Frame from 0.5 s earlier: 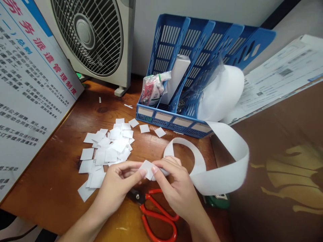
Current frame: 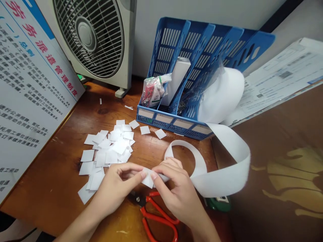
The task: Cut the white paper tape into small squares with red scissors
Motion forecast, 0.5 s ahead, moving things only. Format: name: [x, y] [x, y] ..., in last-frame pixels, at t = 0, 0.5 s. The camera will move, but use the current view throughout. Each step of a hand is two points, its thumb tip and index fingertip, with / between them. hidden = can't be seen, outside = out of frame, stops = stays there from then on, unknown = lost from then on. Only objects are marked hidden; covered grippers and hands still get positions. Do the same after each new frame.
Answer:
left hand: [149, 173]/[151, 174] [151, 179]/[153, 180]
right hand: [153, 172]/[153, 181] [158, 178]/[158, 187]

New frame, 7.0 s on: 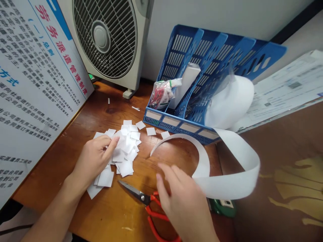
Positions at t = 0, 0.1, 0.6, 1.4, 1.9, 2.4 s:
long white paper tape: [222, 186] [222, 186] [223, 183] [223, 171] [215, 169] [212, 169]
small white paper square: [119, 141] [119, 140] [117, 138] [154, 167] [154, 170] [154, 172]
left hand: [118, 140]/[111, 156] [117, 139]/[118, 148] [118, 136]/[119, 134] [154, 169]/[146, 172] [158, 168]/[153, 161] [157, 176]/[155, 169]
right hand: [163, 173]/[159, 167] [165, 159]/[158, 145] [165, 158]/[160, 159] [164, 165]/[160, 167] [161, 167]/[158, 172] [162, 169]/[159, 173]

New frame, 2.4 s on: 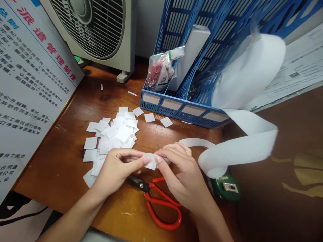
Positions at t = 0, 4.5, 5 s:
long white paper tape: [217, 157] [203, 175] [216, 180]
small white paper square: [150, 161] [144, 156] [113, 137]
left hand: [153, 165]/[151, 158] [143, 151]/[146, 151] [114, 135]/[112, 136]

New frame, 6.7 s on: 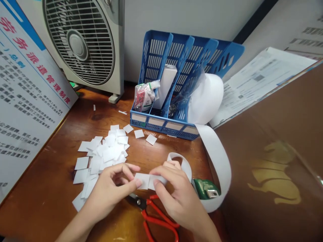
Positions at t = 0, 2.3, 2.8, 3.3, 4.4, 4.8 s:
red-handled scissors: [146, 208] [146, 208] hidden hidden [149, 194] [148, 192]
long white paper tape: [221, 195] [204, 196] [200, 196] [198, 199] stops
small white paper square: [142, 181] [127, 161] [128, 156] [132, 160] stops
left hand: [141, 180]/[133, 184] [129, 158]/[129, 162] [130, 154]/[129, 157] [133, 159]/[133, 162] stops
right hand: [157, 179]/[150, 183] [169, 230]/[155, 208] unknown

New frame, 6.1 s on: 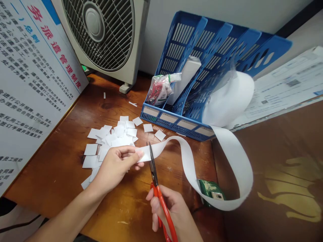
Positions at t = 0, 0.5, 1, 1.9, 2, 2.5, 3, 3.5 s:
red-handled scissors: [156, 188] [156, 190] [149, 198] stops
long white paper tape: [208, 199] [208, 198] [207, 194] [239, 208] [242, 221] [243, 228] stops
small white paper square: [143, 154] [143, 154] [122, 141] [148, 173] [156, 181] [154, 171] [154, 171] [151, 174]
left hand: [147, 153]/[144, 159] [146, 153]/[144, 156] [121, 141]/[118, 152] [144, 170]/[140, 172] [152, 180]/[147, 181] [155, 174]/[143, 168] [154, 168]/[154, 165] [155, 172]/[156, 170]
right hand: [149, 193]/[148, 204] [145, 191]/[150, 206] [157, 216]/[156, 201] [171, 161]/[171, 172] [169, 167]/[166, 173] [169, 170]/[163, 176] [165, 168]/[161, 173] [158, 168]/[156, 175]

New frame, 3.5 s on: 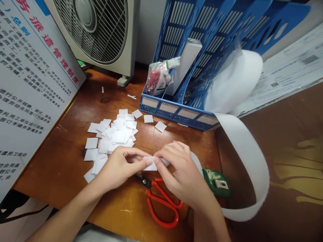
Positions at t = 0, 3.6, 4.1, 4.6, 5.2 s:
long white paper tape: [245, 214] [209, 189] [208, 186] [208, 186] [226, 195]
small white paper square: [150, 163] [145, 157] [136, 148] [116, 128] [124, 133]
left hand: [154, 161]/[155, 160] [148, 154]/[149, 151] [137, 145]/[137, 145] [116, 130]/[116, 133] [122, 133]/[119, 134]

